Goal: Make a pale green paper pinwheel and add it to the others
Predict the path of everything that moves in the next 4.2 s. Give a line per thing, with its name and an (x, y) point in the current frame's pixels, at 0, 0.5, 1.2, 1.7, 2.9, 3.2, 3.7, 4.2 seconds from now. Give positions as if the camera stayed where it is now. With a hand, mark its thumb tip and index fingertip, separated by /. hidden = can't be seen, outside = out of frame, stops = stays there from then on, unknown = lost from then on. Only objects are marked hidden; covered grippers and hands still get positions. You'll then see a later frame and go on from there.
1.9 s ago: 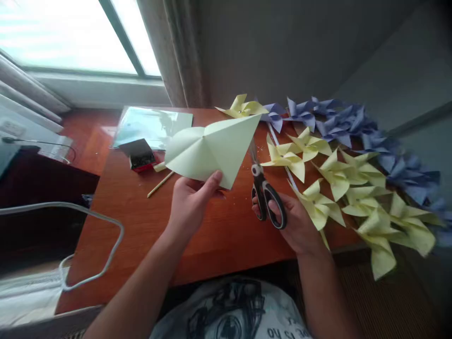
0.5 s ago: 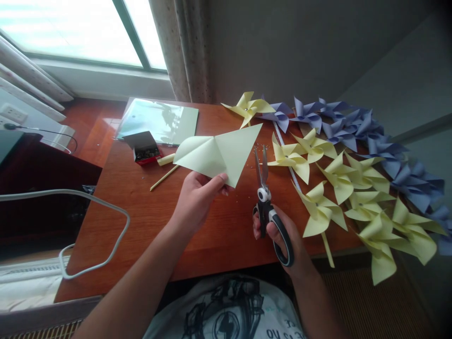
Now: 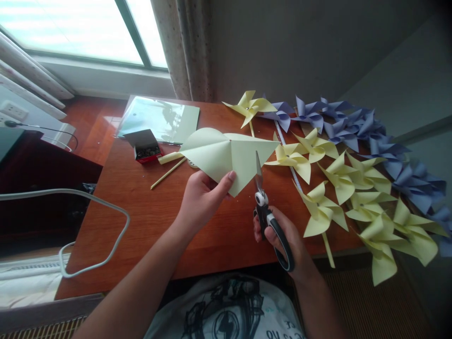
pale green paper square: (227, 157) (230, 160) (214, 151) (218, 155) stops
black and white scissors: (263, 207) (265, 205) (256, 216) (251, 214) stops
right hand: (264, 228)/(259, 222) (261, 225)/(261, 219) (258, 238)/(253, 232) (252, 236)/(248, 230) (253, 235)/(249, 230) stops

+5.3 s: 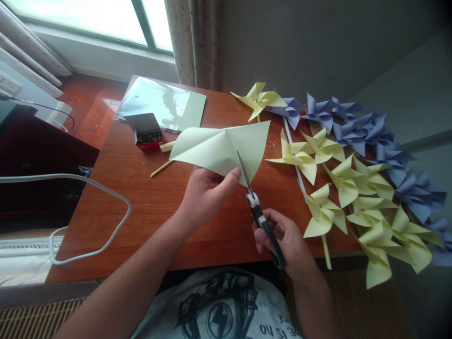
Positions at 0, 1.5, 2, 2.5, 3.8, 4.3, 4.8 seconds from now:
pale green paper square: (225, 148) (236, 157) (235, 155) (235, 154) (234, 153) (224, 148) (245, 163)
black and white scissors: (256, 208) (262, 210) (261, 208) (260, 209) (261, 208) (255, 214) (300, 191)
left hand: (244, 171)/(238, 183) (244, 173)/(241, 179) (246, 172)/(244, 174) (246, 172)/(244, 174) (246, 173)/(246, 172) (232, 163)/(229, 173) (238, 170)/(233, 179)
right hand: (249, 235)/(257, 228) (261, 228)/(258, 227) (259, 226)/(256, 225) (258, 227)/(257, 226) (257, 229)/(257, 228) (255, 238)/(253, 233) (306, 210)/(286, 208)

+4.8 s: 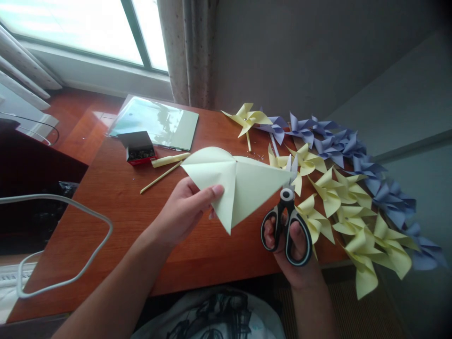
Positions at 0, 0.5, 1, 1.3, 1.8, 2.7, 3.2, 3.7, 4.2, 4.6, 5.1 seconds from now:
pale green paper square: (233, 180) (249, 197) (251, 168) (232, 154) (203, 145) (207, 149) stops
black and white scissors: (287, 204) (306, 197) (306, 190) (289, 192) (253, 237) (252, 237) (252, 230) stops
left hand: (227, 188)/(223, 195) (222, 182)/(231, 202) (254, 209)/(257, 215) (240, 191)/(237, 203) (224, 177)/(220, 184) (226, 176)/(222, 184) (234, 183)/(230, 194) (234, 184)/(231, 196) stops
right hand: (292, 222)/(275, 222) (282, 216)/(287, 202) (272, 197)/(276, 194) (270, 206)/(267, 212) (260, 265)/(249, 252) (262, 264)/(250, 256) (260, 256)/(250, 251) stops

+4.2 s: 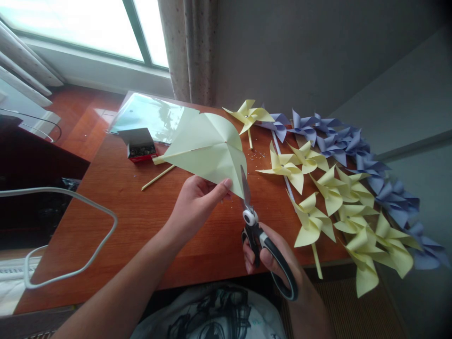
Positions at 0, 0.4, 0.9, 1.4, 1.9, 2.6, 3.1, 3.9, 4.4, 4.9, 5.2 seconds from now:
pale green paper square: (210, 150) (208, 147) (209, 148) (210, 148) (209, 146) (209, 142) (205, 144) (219, 156) stops
left hand: (235, 181)/(233, 193) (234, 181)/(232, 193) (236, 181)/(233, 195) (236, 181)/(233, 194) (234, 181)/(230, 194) (233, 181)/(228, 193) (226, 175)/(222, 183) (235, 183)/(230, 186) stops
right hand: (261, 253)/(250, 247) (260, 253)/(249, 246) (260, 252)/(249, 246) (257, 252)/(250, 248) (253, 249)/(249, 246) (249, 249)/(249, 247) (246, 258)/(247, 251) (254, 250)/(247, 245) (251, 246)/(244, 243) stops

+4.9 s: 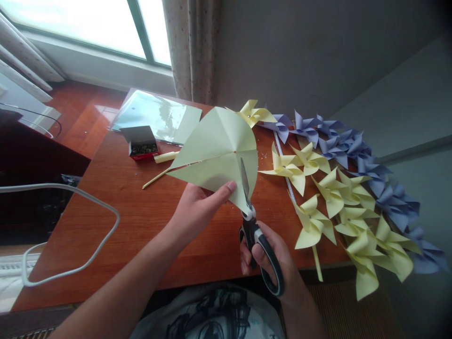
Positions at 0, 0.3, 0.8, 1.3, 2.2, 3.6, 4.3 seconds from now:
pale green paper square: (221, 153) (221, 153) (223, 155) (223, 159) (223, 159) (246, 206) (252, 178)
black and white scissors: (251, 223) (251, 223) (249, 227) (248, 228) (248, 228) (323, 185) (323, 187)
left hand: (238, 183)/(234, 184) (238, 183)/(235, 185) (231, 178)/(231, 168) (232, 178)/(230, 168) (232, 178)/(228, 166) (244, 213)/(246, 197) (214, 173)/(224, 179)
right hand: (251, 247)/(245, 244) (250, 247)/(247, 245) (248, 253)/(246, 247) (247, 253)/(243, 247) (245, 253)/(243, 247) (287, 203)/(297, 195) (292, 198)/(297, 185)

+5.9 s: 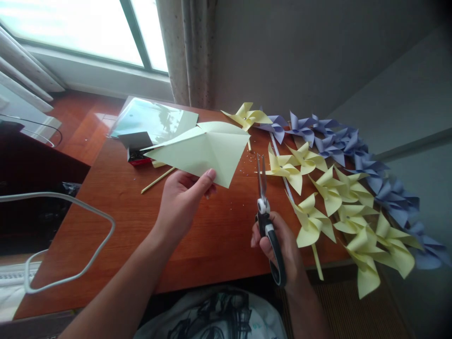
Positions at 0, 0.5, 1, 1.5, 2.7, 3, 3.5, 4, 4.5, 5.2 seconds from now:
pale green paper square: (208, 151) (209, 151) (215, 158) (218, 159) (217, 158) (215, 160) (215, 167) (223, 173) stops
black and white scissors: (265, 216) (246, 230) (247, 226) (247, 225) (247, 225) (247, 225) (245, 230) (247, 224) stops
left hand: (216, 173)/(214, 183) (218, 174)/(218, 186) (227, 181)/(226, 193) (229, 184)/(228, 195) (228, 183)/(227, 194) (227, 183)/(227, 195) (221, 177)/(218, 187) (232, 185)/(228, 190) stops
right hand: (259, 235)/(259, 229) (242, 253)/(244, 244) (247, 249)/(244, 241) (247, 247)/(242, 239) (243, 249)/(246, 245) (241, 250)/(247, 246) (241, 259)/(244, 247) (245, 246)/(245, 241) stops

